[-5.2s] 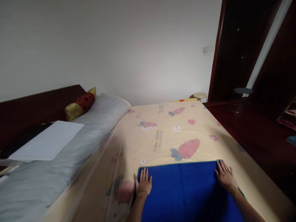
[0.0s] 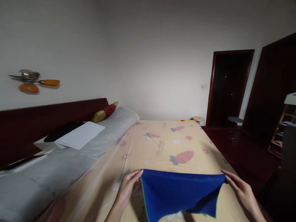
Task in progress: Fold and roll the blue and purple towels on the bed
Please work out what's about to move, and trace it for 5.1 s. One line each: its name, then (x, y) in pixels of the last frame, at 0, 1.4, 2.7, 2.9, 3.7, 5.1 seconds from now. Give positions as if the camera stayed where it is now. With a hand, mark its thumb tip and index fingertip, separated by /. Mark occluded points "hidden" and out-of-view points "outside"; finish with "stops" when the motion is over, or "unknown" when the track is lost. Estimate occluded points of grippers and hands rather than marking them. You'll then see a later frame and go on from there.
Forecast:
blue towel with green trim: (181, 191) (180, 200) (177, 212) (178, 220) (177, 168) (178, 199)
left hand: (143, 173)/(143, 174) (132, 174)/(129, 174) (124, 204)/(127, 202) (124, 208)/(125, 207) (146, 183)/(146, 182) (174, 220)/(175, 205)
right hand: (224, 175)/(221, 170) (231, 185)/(229, 181) (229, 198)/(229, 197) (228, 198)/(227, 198) (212, 181)/(212, 182) outside/(174, 209)

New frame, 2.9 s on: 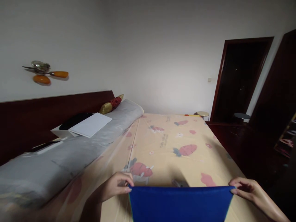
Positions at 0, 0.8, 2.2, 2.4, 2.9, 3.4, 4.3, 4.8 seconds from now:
blue towel with green trim: (180, 205) (180, 160) (179, 186) stops
left hand: (132, 190)/(133, 189) (151, 171)/(151, 170) (175, 204)/(177, 192) (174, 204)/(176, 191) (161, 200)/(161, 188) (176, 206)/(179, 193) (173, 199)/(173, 187) (174, 186)/(175, 176)
right hand: (231, 189)/(230, 190) (215, 174)/(215, 175) (179, 206)/(176, 195) (180, 205)/(179, 194) (195, 204)/(198, 193) (180, 207)/(175, 195) (183, 199)/(185, 189) (182, 187)/(182, 178)

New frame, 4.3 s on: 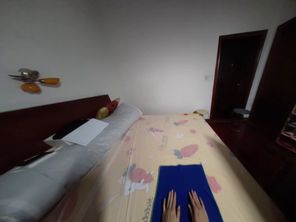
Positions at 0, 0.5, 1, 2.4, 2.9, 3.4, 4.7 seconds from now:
left hand: (176, 206)/(176, 193) (177, 191)/(178, 180) (170, 185)/(170, 175) (171, 172)/(170, 164) (163, 173)/(161, 165) (173, 194)/(174, 182) outside/(160, 220)
right hand: (188, 205)/(188, 193) (186, 192)/(185, 182) (193, 184)/(194, 175) (187, 173)/(189, 166) (198, 172)/(200, 166) (188, 195)/(190, 184) outside

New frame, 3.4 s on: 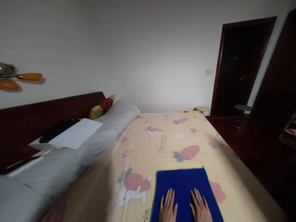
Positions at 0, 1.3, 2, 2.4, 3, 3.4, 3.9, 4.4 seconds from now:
blue towel with green trim: (183, 196) (183, 196) (186, 204) (186, 208) stops
left hand: (173, 202)/(174, 190) outside outside outside outside outside outside outside
right hand: (190, 203)/(191, 191) outside outside outside outside outside outside outside

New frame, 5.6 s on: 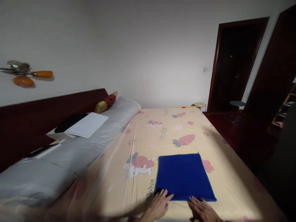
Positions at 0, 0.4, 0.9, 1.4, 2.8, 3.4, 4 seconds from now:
left hand: (166, 206)/(174, 195) (180, 217)/(188, 198) (169, 209)/(174, 193) (162, 199)/(165, 185) (160, 202)/(161, 198) (159, 200)/(156, 197) (160, 199)/(165, 195)
right hand: outside/(188, 203) (197, 220)/(190, 200) (207, 215)/(199, 200) (213, 207)/(206, 192) (210, 197)/(211, 197) (213, 193)/(213, 195) (212, 197)/(210, 198)

